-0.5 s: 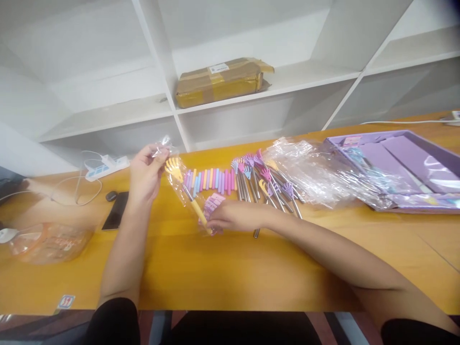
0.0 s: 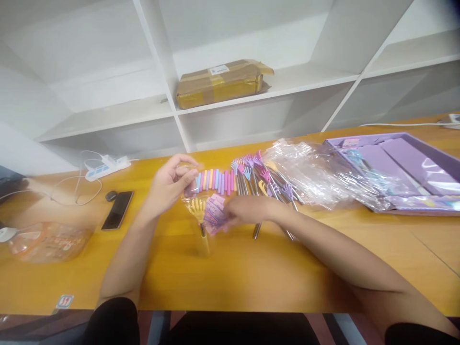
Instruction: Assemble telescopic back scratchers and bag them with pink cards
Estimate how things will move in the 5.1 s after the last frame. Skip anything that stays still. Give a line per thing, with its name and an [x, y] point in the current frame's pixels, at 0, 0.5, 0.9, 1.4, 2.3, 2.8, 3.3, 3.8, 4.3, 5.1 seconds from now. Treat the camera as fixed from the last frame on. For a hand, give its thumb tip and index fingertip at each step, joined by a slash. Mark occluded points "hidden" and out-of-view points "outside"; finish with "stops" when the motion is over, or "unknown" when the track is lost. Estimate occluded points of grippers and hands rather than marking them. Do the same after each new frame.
yellow back scratcher in clear plastic bag: [200, 218] [204, 220] [208, 218] [212, 220] [221, 228] [215, 229] [215, 227] [222, 217] [216, 210] [221, 217]
pink card: hidden [218, 202] [231, 170] [235, 168] [222, 186] [216, 198] [215, 196] [223, 180] [222, 176] [219, 179]
left hand: [199, 171]/[196, 168] [194, 170]/[197, 173] [201, 175]/[201, 171] [196, 179]/[217, 172] [184, 181]/[220, 178] [182, 180]/[221, 174] [185, 184]/[219, 168] [223, 188]/[230, 184] [220, 184]/[228, 177] [224, 183]/[222, 183]
right hand: [222, 231]/[234, 224] [220, 213]/[226, 212] [234, 171]/[240, 179] [245, 172]/[249, 165] [239, 182]/[225, 181] [233, 193]/[218, 192] [229, 193]/[221, 179] [235, 173]/[222, 172] [233, 184]/[220, 182] [221, 183]/[225, 184]

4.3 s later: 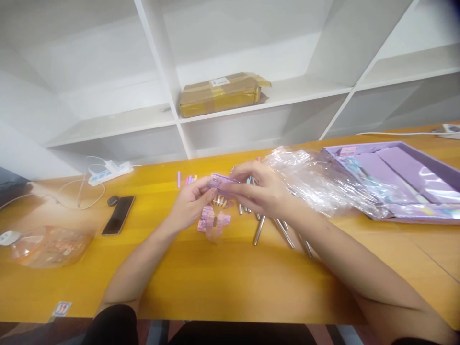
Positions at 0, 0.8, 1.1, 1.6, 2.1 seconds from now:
yellow back scratcher in clear plastic bag: [216, 216] [221, 222] [220, 222] [222, 229] [225, 234]
pink card: [222, 182] [219, 185] [220, 184] [221, 189] [223, 194]
left hand: [221, 190]/[228, 184] [225, 189]/[222, 189] [221, 188]/[224, 188] [222, 192]/[220, 198] [221, 199]/[228, 195]
right hand: [233, 190]/[221, 188] [222, 189]/[226, 190] [219, 192]/[236, 197] [221, 195]/[230, 199] [227, 199]/[236, 200]

